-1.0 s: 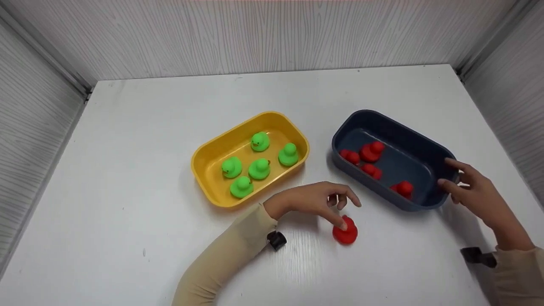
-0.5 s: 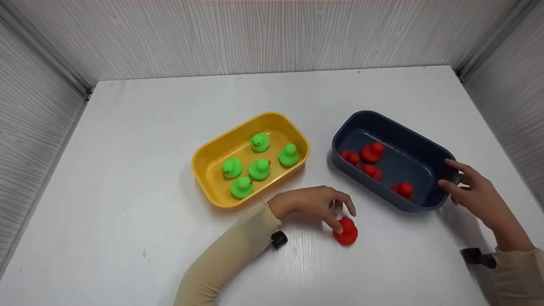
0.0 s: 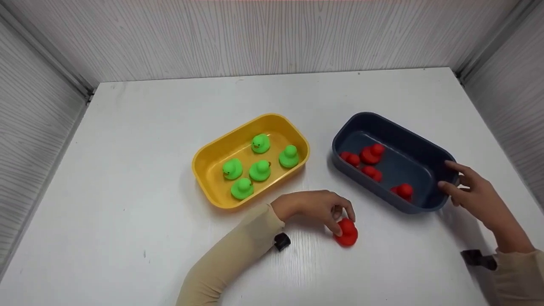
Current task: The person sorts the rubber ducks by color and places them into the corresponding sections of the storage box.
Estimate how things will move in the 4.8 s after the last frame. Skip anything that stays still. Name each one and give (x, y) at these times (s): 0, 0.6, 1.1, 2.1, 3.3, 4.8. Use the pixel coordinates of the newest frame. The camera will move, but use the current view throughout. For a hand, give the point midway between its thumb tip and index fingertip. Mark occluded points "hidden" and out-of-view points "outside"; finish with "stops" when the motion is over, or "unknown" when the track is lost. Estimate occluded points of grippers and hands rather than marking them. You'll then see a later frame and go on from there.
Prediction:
red rubber duck: (346, 233) (351, 225) (366, 207) (399, 168) (397, 167) (390, 172)
left hand: (342, 223) (345, 217) (356, 200) (391, 163) (395, 159) (365, 143)

